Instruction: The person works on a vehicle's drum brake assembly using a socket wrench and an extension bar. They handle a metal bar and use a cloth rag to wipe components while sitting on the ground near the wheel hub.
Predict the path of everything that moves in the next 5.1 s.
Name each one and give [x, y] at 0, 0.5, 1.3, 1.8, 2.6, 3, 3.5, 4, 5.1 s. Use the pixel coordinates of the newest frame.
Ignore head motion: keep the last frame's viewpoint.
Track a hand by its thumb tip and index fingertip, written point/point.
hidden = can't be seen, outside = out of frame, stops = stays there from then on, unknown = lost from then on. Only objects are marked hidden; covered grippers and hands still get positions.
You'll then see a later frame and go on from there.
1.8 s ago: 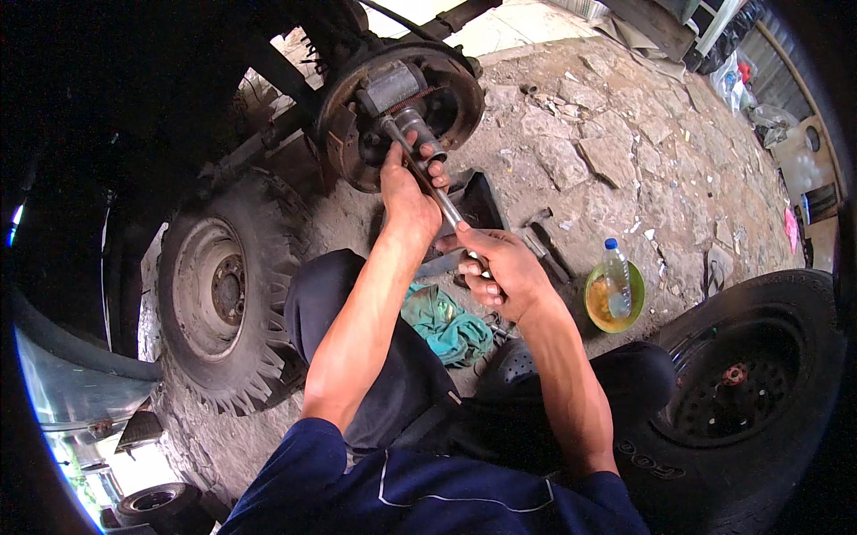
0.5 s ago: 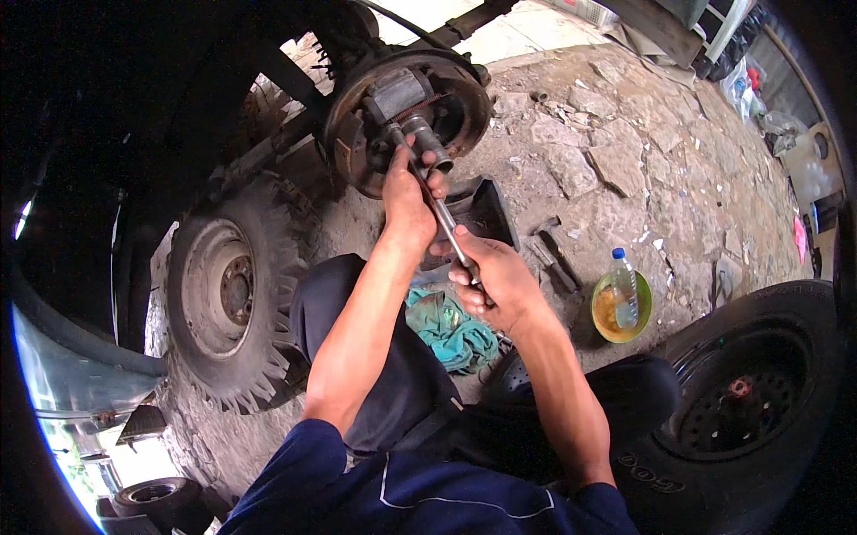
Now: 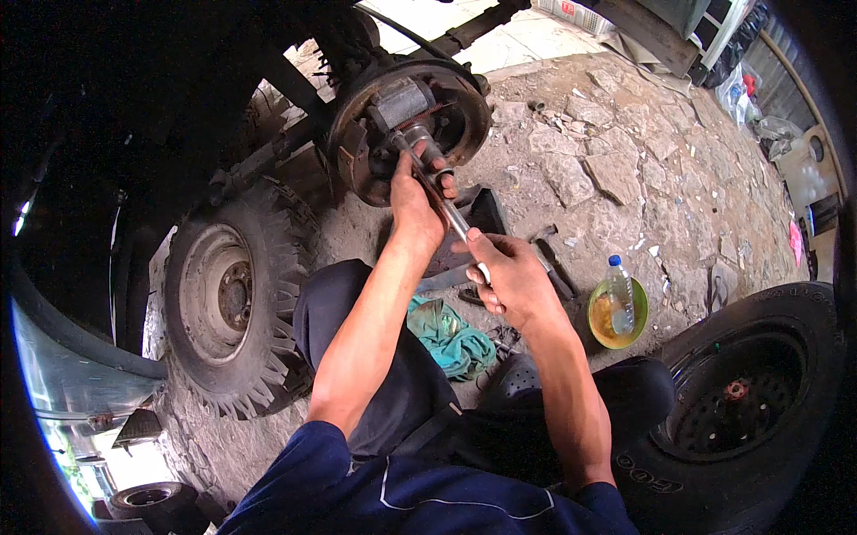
long metal socket wrench: [443, 203] [456, 215] [485, 184] [480, 187] [478, 187] [480, 189] [526, 203] [498, 203] [489, 194]
left hand: [407, 151]/[424, 143] [427, 171]/[445, 165] [463, 151]/[469, 141] [456, 152]/[461, 141] [461, 152]/[460, 141] [469, 150]/[467, 154] [425, 129]/[419, 80] [407, 112]/[416, 70] [400, 111]/[411, 67]
right hand: [474, 230]/[458, 254] [481, 281]/[502, 281] [512, 233]/[521, 241] [507, 235]/[514, 239] [503, 238]/[511, 226] [511, 226]/[503, 227] [534, 239]/[537, 243] [512, 251]/[518, 246] [502, 238]/[507, 226]

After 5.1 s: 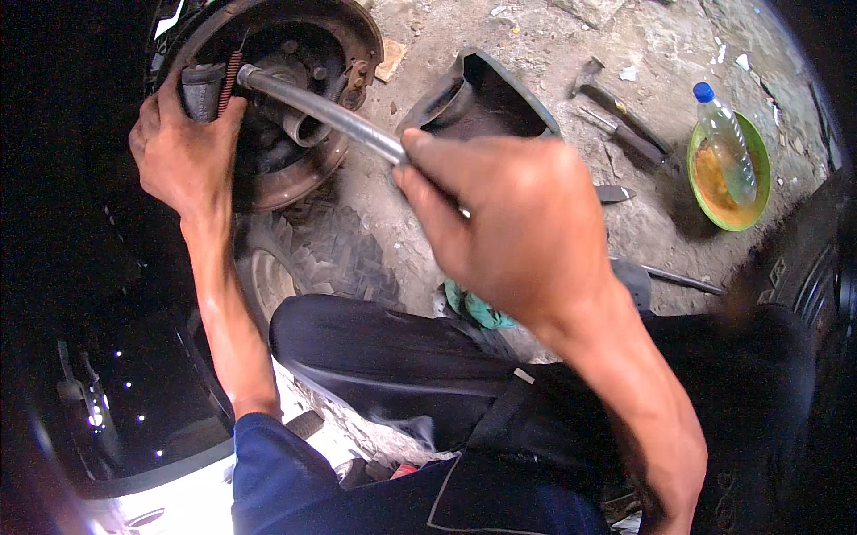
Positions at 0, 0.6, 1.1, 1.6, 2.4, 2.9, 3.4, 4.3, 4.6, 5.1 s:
long metal socket wrench: [351, 126] [293, 131] [326, 135] [337, 125] [334, 113] [341, 117] [349, 114] [331, 115] [339, 105] [340, 109]
left hand: [228, 100]/[179, 70] [229, 100]/[180, 67] [295, 116]/[360, 102] [308, 97]/[362, 75] [338, 68]/[389, 112] [313, 76]/[361, 71] [314, 72]/[360, 64] [303, 80]/[351, 61] [331, 61]/[363, 60] [320, 76]/[356, 66]
right hand: [430, 180]/[434, 149] [351, 167]/[383, 210] [380, 202]/[394, 153] [396, 142]/[409, 197] [411, 190]/[467, 176] [400, 191]/[468, 184] [404, 187]/[471, 172] [401, 143]/[455, 214] [401, 198]/[481, 164] [400, 163]/[463, 176]

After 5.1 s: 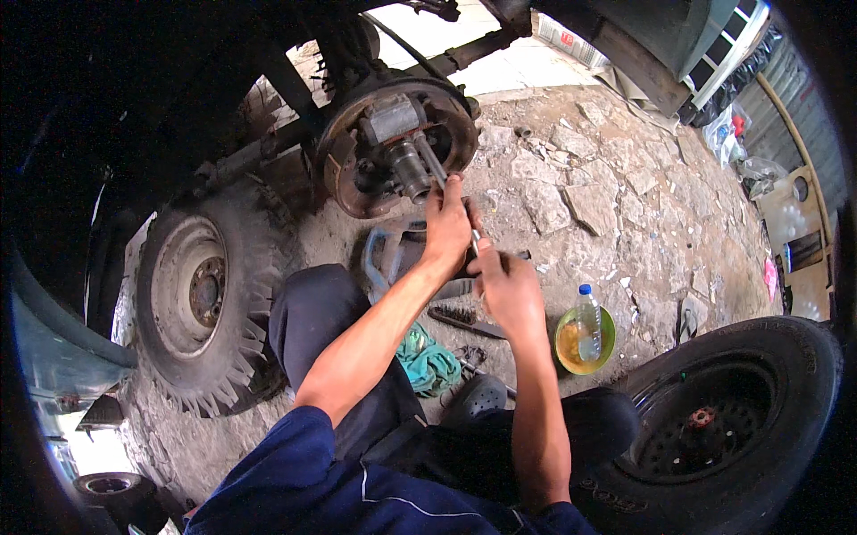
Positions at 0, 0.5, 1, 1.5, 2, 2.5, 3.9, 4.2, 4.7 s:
left hand: [454, 177]/[464, 187] [454, 170]/[465, 181] [448, 162]/[463, 180] [445, 167]/[464, 177] [430, 165]/[452, 178] [425, 166]/[450, 181] [434, 166]/[457, 183] stops
right hand: [481, 246]/[486, 267] [484, 245]/[469, 276] [490, 238]/[471, 268] [495, 234]/[481, 264] [469, 254]/[480, 278] [463, 265]/[482, 279] [479, 249]/[497, 262] [480, 240]/[477, 267] [475, 260]/[489, 265]

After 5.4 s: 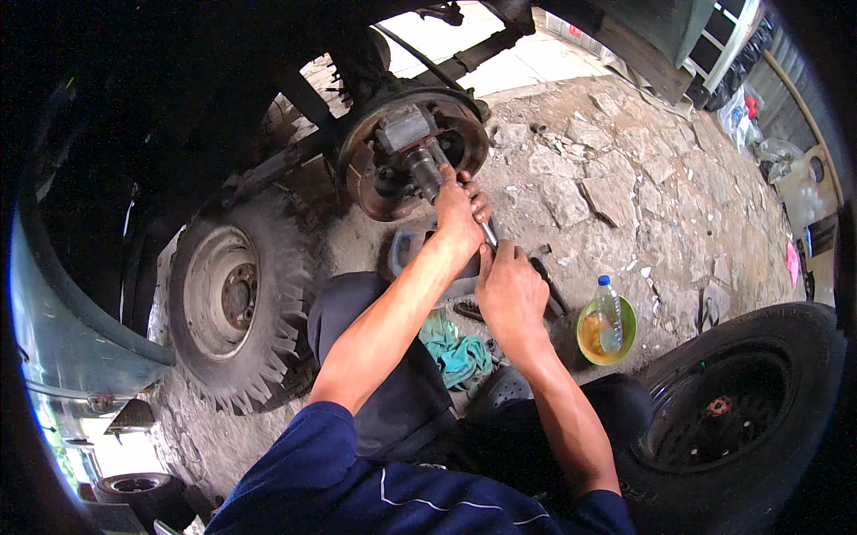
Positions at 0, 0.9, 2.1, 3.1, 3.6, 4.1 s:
long metal socket wrench: [469, 202] [465, 201] [472, 218] [489, 204] stops
left hand: [443, 164]/[465, 179] [443, 164]/[460, 177] [449, 156]/[462, 173] [472, 175]/[493, 188] [469, 182]/[496, 190] [483, 181]/[499, 197]
right hand: [486, 249]/[504, 260] [483, 245]/[496, 261] [486, 227]/[481, 264] [515, 251]/[528, 262] [506, 241]/[505, 261] [515, 245]/[524, 266]

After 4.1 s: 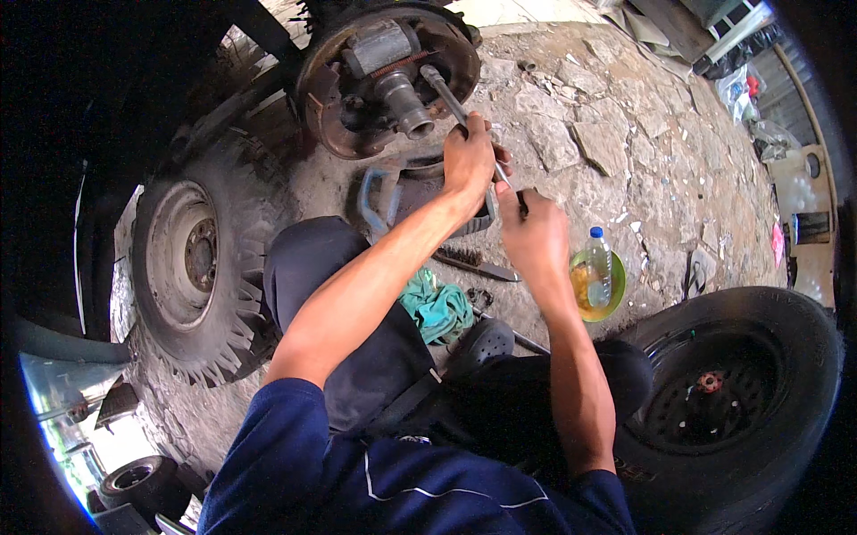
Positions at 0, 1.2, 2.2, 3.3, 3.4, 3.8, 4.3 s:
long metal socket wrench: [474, 135] [475, 136] [479, 143] [481, 154] [488, 170] [468, 142] [469, 139]
left hand: [469, 114]/[487, 133] [492, 147]/[506, 150] [485, 135]/[488, 156] [484, 145]/[503, 161] [487, 160]/[507, 180] [464, 134]/[490, 152] [463, 129]/[491, 146]
right hand: [507, 189]/[515, 214] [521, 180]/[511, 207] [509, 179]/[498, 202] [503, 217]/[518, 223] [504, 233]/[517, 234] [497, 205]/[516, 205] [494, 198]/[513, 203]

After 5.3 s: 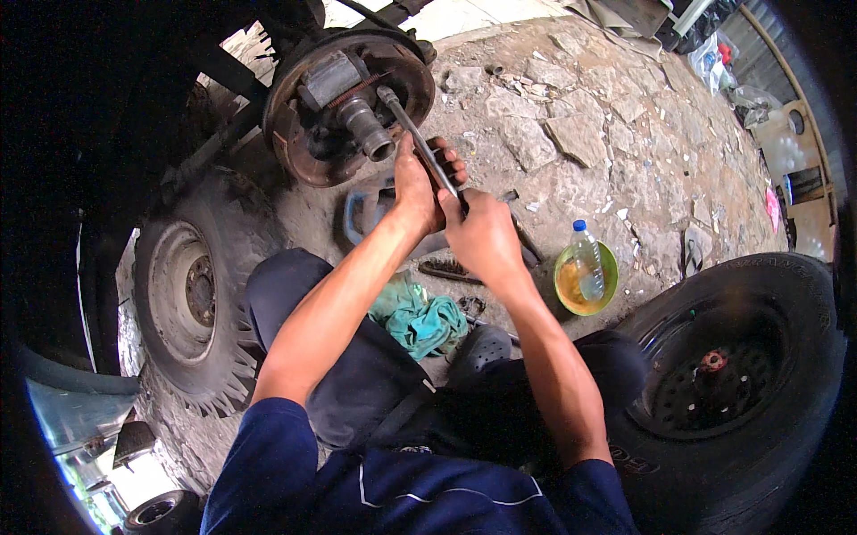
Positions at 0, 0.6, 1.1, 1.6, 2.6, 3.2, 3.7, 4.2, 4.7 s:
left hand: [408, 133]/[440, 143] [411, 123]/[426, 136] [414, 128]/[433, 140] [424, 140]/[444, 158] [405, 138]/[429, 146] [428, 129]/[432, 146] [416, 127]/[435, 147] [416, 129]/[436, 144] [427, 131]/[443, 147]
right hand: [447, 197]/[460, 205] [461, 200]/[463, 226] [451, 201]/[474, 216] [449, 206]/[473, 205] [455, 187]/[458, 224] [461, 177]/[450, 220] [443, 201]/[464, 212] [444, 204]/[467, 213] [468, 181]/[456, 222]

